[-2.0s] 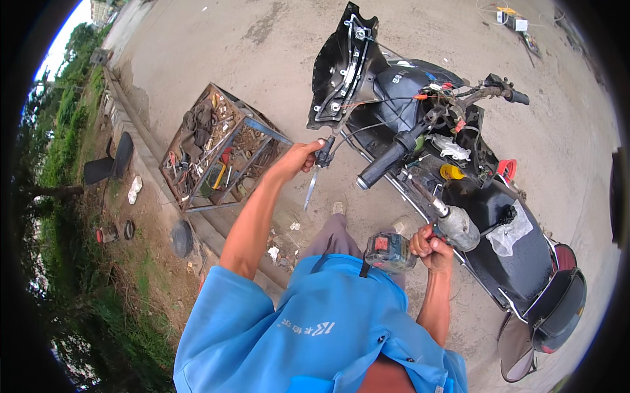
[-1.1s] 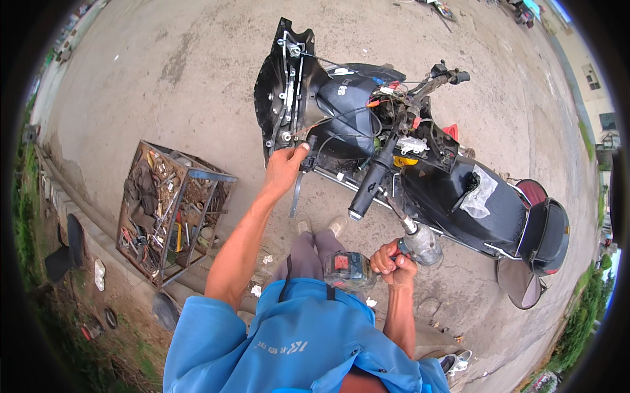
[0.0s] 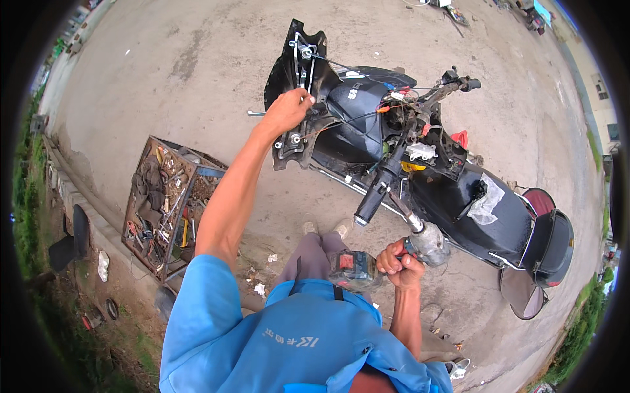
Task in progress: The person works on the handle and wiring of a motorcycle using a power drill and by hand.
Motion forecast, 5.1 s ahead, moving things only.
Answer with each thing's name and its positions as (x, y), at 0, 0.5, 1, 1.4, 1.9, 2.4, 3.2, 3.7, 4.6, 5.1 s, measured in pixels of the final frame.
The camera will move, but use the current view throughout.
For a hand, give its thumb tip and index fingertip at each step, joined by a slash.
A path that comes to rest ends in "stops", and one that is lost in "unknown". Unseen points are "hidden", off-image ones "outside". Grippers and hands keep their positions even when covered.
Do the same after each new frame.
cordless impact wrench: (408, 251) (384, 256) (268, 236) (198, 210) (168, 189) (163, 191) stops
brake lever assembly with silver lever: (281, 112) (293, 109) stops
small black handlebar clamp: hidden (311, 215) (193, 200) (139, 221) (145, 258) (154, 236) (191, 218) (273, 200) (377, 206) hidden
small silver bolt: hidden hidden hidden hidden hidden hidden (234, 205) (327, 257) (430, 303) hidden
left hand: (313, 100)/(307, 103) (307, 222)/(321, 209) (193, 205)/(199, 196) (132, 223)/(138, 218) (139, 262)/(144, 256) (148, 235)/(157, 232) (182, 201)/(202, 211) (264, 187)/(269, 195) (375, 199)/(373, 204) (372, 180)/(371, 181)
right hand: (409, 259)/(398, 252) (379, 273)/(367, 263) (267, 252)/(268, 242) (198, 226)/(203, 213) (181, 189)/(170, 182) (159, 238)/(149, 230) (237, 212)/(235, 203) (328, 261)/(330, 256) (433, 305)/(433, 301) (412, 318)/(413, 316)

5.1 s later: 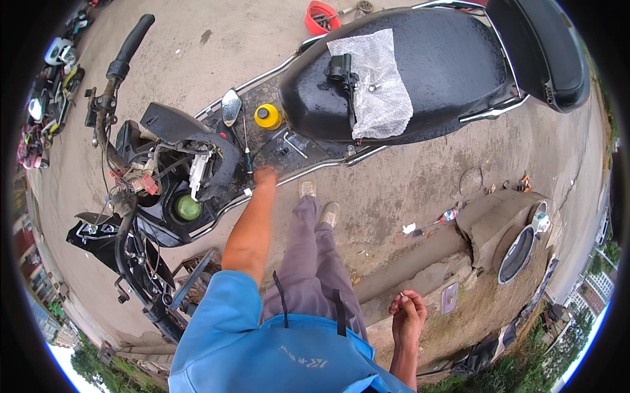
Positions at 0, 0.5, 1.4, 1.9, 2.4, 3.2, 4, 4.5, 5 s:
black brake lever assembly: (344, 77) (342, 80) (331, 88) (391, 160) (360, 197) (348, 195) (310, 228) (276, 303) (231, 366)
small silver bolt: hidden hidden (466, 179) (382, 168) hidden hidden hidden (321, 230) (242, 309)
left hand: (270, 164)/(271, 166) (346, 89)/(322, 77) (334, 92)/(318, 82) (362, 154)/(364, 135) (329, 183)/(346, 172) (276, 179)/(277, 178) (301, 217)/(309, 212) (264, 294)/(275, 280) (223, 361)/(225, 349)
right hand: (406, 298)/(406, 293) (421, 282)/(421, 276) (472, 182)/(465, 169) (390, 168)/(379, 159) (355, 211)/(354, 199) (353, 204)/(352, 191) (329, 228)/(321, 223) (325, 233)/(316, 227) (278, 291)/(273, 281)

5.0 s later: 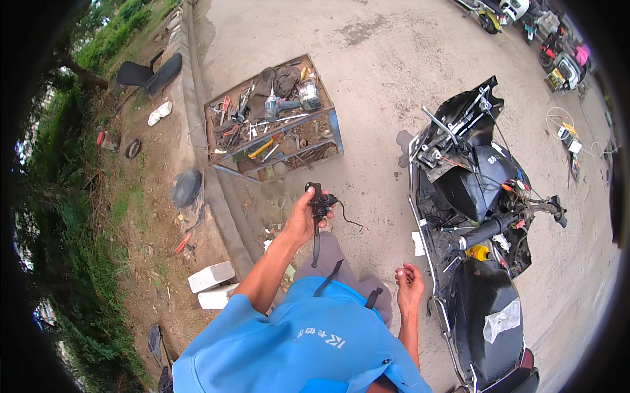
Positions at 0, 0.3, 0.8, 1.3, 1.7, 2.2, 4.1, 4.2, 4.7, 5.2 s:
cordless impact wrench: (283, 104) (283, 104) (291, 104) (292, 103) (274, 81) (276, 95) (289, 91) stops
black brake lever assembly: (318, 206) (246, 153) (207, 124) (211, 116) (233, 94) (236, 87) (250, 100) (252, 101) (250, 99) (246, 97)
small silver bolt: (382, 232) (336, 177) hidden hidden hidden hidden hidden hidden hidden hidden
left hand: (311, 187)/(326, 194) (233, 138)/(254, 140) (192, 116)/(215, 111) (199, 110)/(219, 107) (227, 85)/(244, 88) (232, 77)/(248, 84) (253, 88)/(258, 102) (255, 90)/(260, 104) (255, 90)/(261, 100) (249, 89)/(257, 94)
right hand: (400, 272)/(404, 265) (333, 178)/(338, 163) (299, 115)/(290, 97) (301, 111)/(296, 95) (274, 89)/(290, 94) (270, 119)/(277, 110) (283, 109)/(286, 108) (285, 110)/(289, 108) (286, 109)/(290, 107) (275, 108)/(286, 110)

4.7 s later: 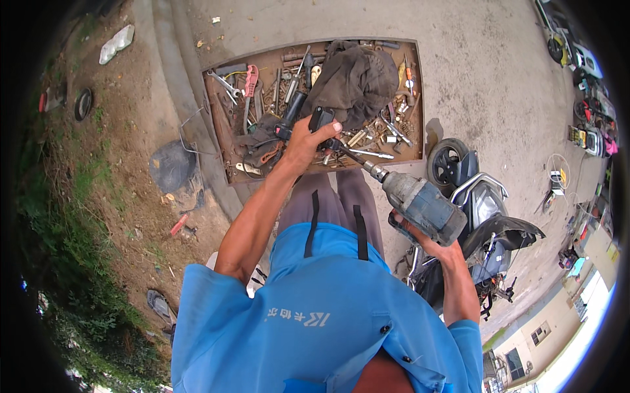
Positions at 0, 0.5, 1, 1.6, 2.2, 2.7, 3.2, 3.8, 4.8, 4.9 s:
cordless impact wrench: (417, 206) (413, 211) (408, 213) (403, 204) (409, 180) (389, 151) (380, 122) (389, 122) stops
black brake lever assembly: (321, 130) (318, 134) (317, 133) (309, 129) (301, 123) (298, 114) (289, 148) hidden (374, 212) (385, 225)
black brake lever clamp with bolt: hidden hidden hidden hidden hidden hidden hidden hidden (401, 222) (409, 237)
left hand: (340, 127)/(337, 132) (329, 125)/(335, 125) (326, 133)/(329, 132) (316, 126)/(319, 125) (313, 117)/(314, 119) (315, 113)/(315, 112) (300, 135)/(301, 138) unknown
right hand: (398, 223)/(399, 210) (388, 225)/(393, 212) (407, 219)/(410, 205) (400, 214)/(405, 207) (390, 195)/(396, 180) (381, 170)/(384, 162) (388, 134)/(387, 107) (342, 110)/(342, 104) (399, 231)/(406, 215) (405, 247)/(414, 232)

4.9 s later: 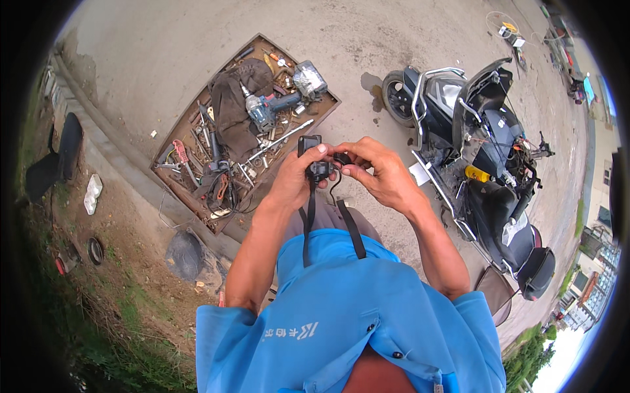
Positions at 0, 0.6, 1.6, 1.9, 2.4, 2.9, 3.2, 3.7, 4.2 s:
black brake lever assembly: (315, 167) (458, 211) (507, 168) stops
black brake lever clamp with bolt: (342, 158) (487, 256) (518, 198) (514, 185) stops
left hand: (323, 147)/(332, 153) (471, 205)/(465, 200) (517, 170)/(508, 170) (519, 173)/(510, 173) stops
right hand: (348, 170)/(341, 149) (480, 265)/(489, 250) (515, 203)/(521, 196) (511, 191)/(517, 184) stops

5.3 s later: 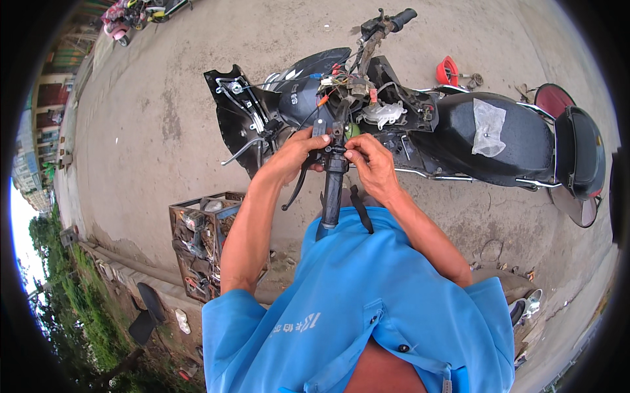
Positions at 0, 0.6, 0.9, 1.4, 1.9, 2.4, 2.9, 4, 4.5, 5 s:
black brake lever assembly: (317, 144) (315, 146) (309, 147) (303, 150) (303, 146) (304, 140) (303, 141) (301, 141) (309, 138) (308, 139)
black brake lever clamp with bolt: (339, 150) (338, 150) (332, 154) (327, 158) (328, 155) (330, 151) (327, 149) (322, 154) (327, 152) (327, 156)
left hand: (329, 136)/(333, 136) (328, 137)/(330, 136) (320, 141)/(324, 138) (315, 148)/(315, 136) (308, 139)/(313, 135) (311, 131)/(314, 132) (308, 130)/(312, 130) (307, 133)/(311, 130) (312, 134)/(316, 132) (311, 134)/(317, 133)
right hand: (350, 153)/(350, 145) (348, 155)/(348, 147) (342, 155)/(343, 147) (339, 159)/(339, 157) (339, 157)/(338, 154) (340, 154)/(340, 150) (339, 151)/(339, 152) (331, 154)/(330, 164) (338, 155)/(338, 156) (336, 157)/(338, 165)

